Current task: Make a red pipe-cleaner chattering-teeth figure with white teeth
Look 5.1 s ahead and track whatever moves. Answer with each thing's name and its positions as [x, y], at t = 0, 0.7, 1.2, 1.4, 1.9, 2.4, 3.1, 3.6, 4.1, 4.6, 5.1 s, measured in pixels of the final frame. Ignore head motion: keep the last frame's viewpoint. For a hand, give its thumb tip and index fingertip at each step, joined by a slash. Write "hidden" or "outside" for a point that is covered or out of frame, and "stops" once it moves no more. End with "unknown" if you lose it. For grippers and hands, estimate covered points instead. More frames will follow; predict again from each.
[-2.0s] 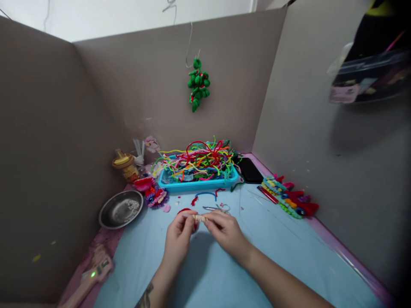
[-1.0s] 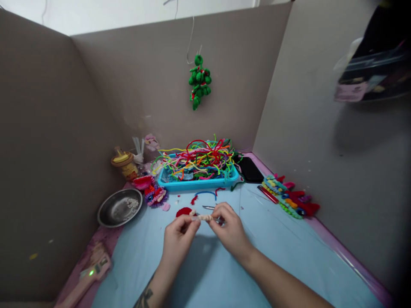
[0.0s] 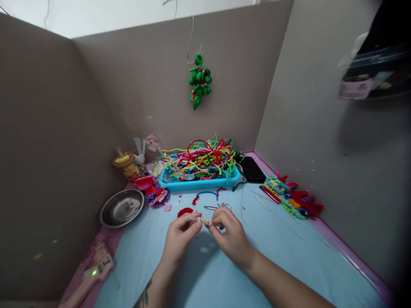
cream coiled pipe cleaner: [205, 222] [207, 219] [203, 220] [204, 217] [204, 218] [206, 221] [199, 220] [198, 220] [198, 218] [193, 214] [200, 218]
thin translucent stick: [202, 220] [203, 218] hidden hidden hidden hidden hidden hidden hidden [197, 214] [194, 217]
left hand: [201, 222]/[201, 220] [200, 220]/[200, 220] [196, 218]/[199, 218] [196, 218]/[197, 215] [196, 218]/[198, 217] [195, 218]/[199, 218] [202, 223]/[195, 208] [202, 224]/[195, 208] [201, 222]/[194, 206] [186, 213]/[185, 211] [197, 218]/[196, 212]
right hand: [212, 223]/[215, 229] [217, 219]/[216, 224] [208, 222]/[205, 226] [211, 219]/[211, 229] [210, 220]/[211, 225] [210, 222]/[214, 224] [207, 222]/[204, 225] [206, 224]/[203, 226] [206, 221]/[203, 225] [214, 217]/[210, 220] [209, 220]/[204, 222]

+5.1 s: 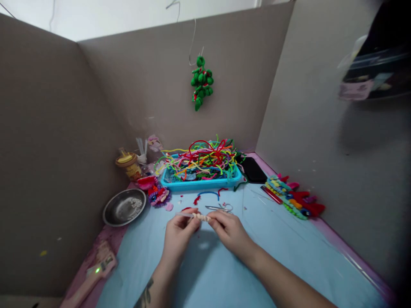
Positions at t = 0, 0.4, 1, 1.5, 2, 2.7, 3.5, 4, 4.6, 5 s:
left hand: [198, 217]/[197, 212] [194, 216]/[197, 219] [194, 216]/[197, 220] [192, 215]/[196, 215] [194, 215]/[197, 226] [196, 215]/[201, 225] [200, 218]/[201, 215] [204, 220]/[205, 221] [200, 219]/[198, 214] [202, 220]/[201, 215]
right hand: [210, 220]/[205, 221] [212, 217]/[210, 220] [216, 216]/[214, 221] [210, 220]/[207, 224] [213, 217]/[211, 221] [214, 219]/[210, 223] [210, 220]/[204, 221] stops

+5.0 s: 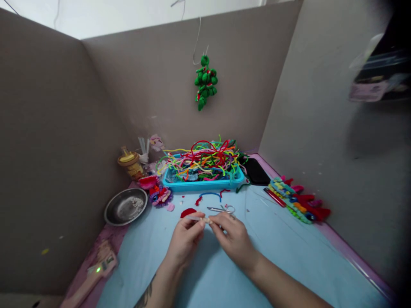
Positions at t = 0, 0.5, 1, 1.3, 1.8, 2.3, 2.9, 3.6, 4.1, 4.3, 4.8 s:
left hand: [205, 221]/[204, 216] [206, 220]/[206, 215] [199, 213]/[203, 228] [198, 214]/[202, 227] [199, 215]/[198, 210] [202, 218]/[201, 216] [202, 218]/[203, 218] [200, 215]/[199, 229] [197, 215]/[199, 213] [198, 216]/[201, 215] [199, 218]/[199, 217]

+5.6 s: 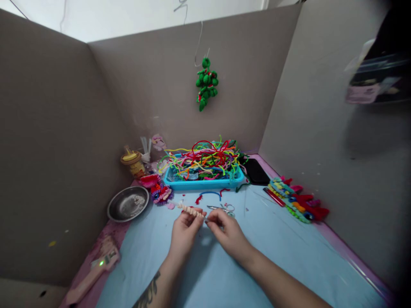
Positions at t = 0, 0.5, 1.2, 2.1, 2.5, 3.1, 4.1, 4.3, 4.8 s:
cream coiled pipe cleaner: [192, 211] [191, 211] [192, 211] [203, 215] [207, 219] [196, 213] [186, 213] [189, 210] [185, 209]
thin translucent stick: [192, 211] [191, 211] [192, 211] [203, 215] [205, 218] [196, 213] [195, 218] stops
left hand: [203, 216]/[200, 212] [201, 215]/[198, 210] [201, 215]/[195, 209] [197, 213]/[197, 210] [205, 219]/[204, 215] [191, 212]/[191, 205] [195, 212]/[186, 218] [190, 210]/[188, 205] [193, 209]/[189, 201]

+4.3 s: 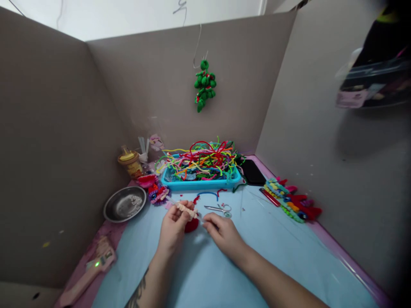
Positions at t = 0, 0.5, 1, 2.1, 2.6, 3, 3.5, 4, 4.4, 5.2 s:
cream coiled pipe cleaner: [186, 210] [182, 209] [183, 205] [197, 212] [204, 216] [200, 222] [191, 229] [201, 216] stops
thin translucent stick: [194, 215] [195, 217] [199, 216] [205, 198] [205, 198] [205, 198] [205, 198] [205, 198] [205, 198] hidden
red pipe-cleaner disc with a row of teeth: [190, 222] [190, 222] [190, 222] [190, 222] [190, 222] [190, 222] [184, 222] [191, 213] [195, 212] [203, 209]
left hand: [187, 209]/[185, 204] [190, 209]/[186, 201] [194, 213]/[186, 197] [193, 215]/[196, 210] [200, 219]/[202, 215] [172, 209]/[174, 206] [177, 215]/[180, 208] [192, 212]/[186, 206] [195, 213]/[194, 200] [198, 211]/[199, 201]
right hand: [206, 224]/[202, 225] [204, 224]/[202, 229] [206, 222]/[205, 228] [212, 216]/[209, 203] [209, 216]/[209, 214] [205, 222]/[204, 222] [194, 229]/[197, 229] [203, 215]/[206, 214] stops

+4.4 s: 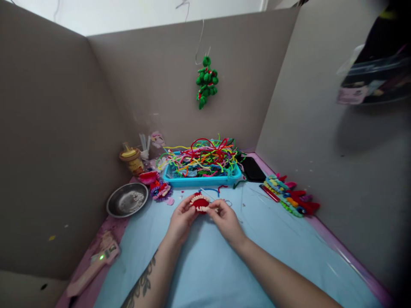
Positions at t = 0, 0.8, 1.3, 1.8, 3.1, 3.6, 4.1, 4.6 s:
red pipe-cleaner disc with a row of teeth: [200, 204] [210, 201] [215, 198] [222, 196] [224, 197] [225, 196] [215, 198] [213, 197]

